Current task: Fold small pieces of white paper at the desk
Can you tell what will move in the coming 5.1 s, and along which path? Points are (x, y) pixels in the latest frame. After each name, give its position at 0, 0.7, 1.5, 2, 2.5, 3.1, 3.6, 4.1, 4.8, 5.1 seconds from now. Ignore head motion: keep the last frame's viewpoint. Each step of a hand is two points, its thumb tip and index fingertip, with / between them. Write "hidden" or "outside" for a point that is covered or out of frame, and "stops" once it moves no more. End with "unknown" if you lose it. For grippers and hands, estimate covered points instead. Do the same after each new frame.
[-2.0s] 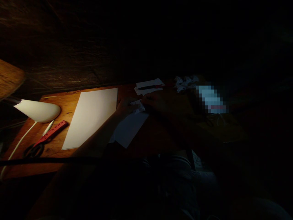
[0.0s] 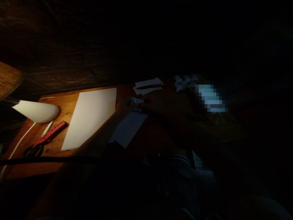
small folded white paper: (137, 103) (136, 103) (136, 103) (137, 100) (137, 100) (139, 99) (139, 98) (138, 97) (140, 96) (140, 101)
left hand: (136, 106)/(135, 106) (137, 104)/(133, 105) (139, 105)/(134, 106) (140, 103)/(136, 103) (139, 101)/(136, 103) (138, 99)/(134, 104) (138, 99)/(134, 104) (134, 96)/(131, 100) (140, 102)/(136, 102) (141, 105)/(136, 95)
right hand: (137, 105)/(139, 105) (139, 104)/(142, 105) (137, 102)/(142, 104) (139, 98)/(143, 101) (139, 94)/(143, 101) (137, 97)/(146, 100) (137, 97)/(147, 101) (139, 96)/(145, 99) (143, 94)/(144, 94) (141, 96)/(144, 96)

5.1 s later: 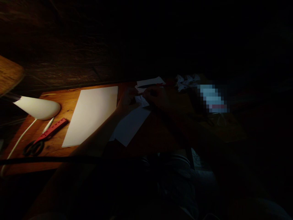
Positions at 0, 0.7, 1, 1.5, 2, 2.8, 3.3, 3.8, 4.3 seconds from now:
left hand: (142, 104)/(137, 94) (142, 105)/(143, 102) (141, 103)/(139, 100) (142, 102)/(138, 102) (142, 103)/(138, 104) unknown
right hand: (143, 95)/(146, 95) (143, 93)/(146, 95) (143, 95)/(145, 94) (143, 97)/(145, 94) (139, 102)/(143, 101) (141, 95)/(146, 99) (141, 94)/(147, 98) stops

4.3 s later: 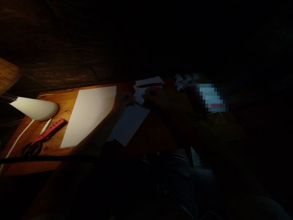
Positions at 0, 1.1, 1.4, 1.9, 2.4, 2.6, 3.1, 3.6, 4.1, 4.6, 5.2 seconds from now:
small folded white paper: (139, 95) (141, 99) (141, 102) (139, 99) (138, 96) (138, 97) (137, 98) (138, 97) (138, 94) (138, 102) (138, 105)
left hand: (136, 97)/(131, 102) (140, 105)/(138, 94) (142, 105)/(138, 94) (139, 102)/(136, 95) (139, 99)/(135, 98) (138, 99)/(136, 98) (135, 100)/(135, 96) (133, 92)/(134, 93) (133, 91)/(133, 91) (138, 98)/(135, 94) (140, 105)/(142, 107)
right hand: (140, 95)/(147, 97) (142, 94)/(145, 93) (140, 96)/(142, 95) (141, 99)/(141, 96) (140, 94)/(143, 99) (140, 93)/(143, 99) (140, 97)/(141, 95) (143, 100)/(140, 90) (144, 97)/(144, 96) (146, 102)/(142, 101) (147, 106)/(144, 105)

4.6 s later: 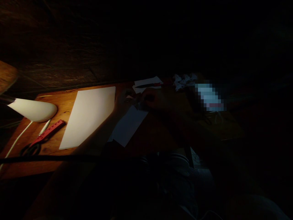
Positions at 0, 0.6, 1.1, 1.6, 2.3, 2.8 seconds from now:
left hand: (137, 98)/(134, 94) (139, 106)/(141, 107) (140, 107)/(142, 108) (140, 107)/(141, 108) (141, 108)/(143, 108) (141, 110)/(144, 108)
right hand: (145, 102)/(141, 101) (146, 106)/(143, 106) (142, 108)/(143, 106) unknown

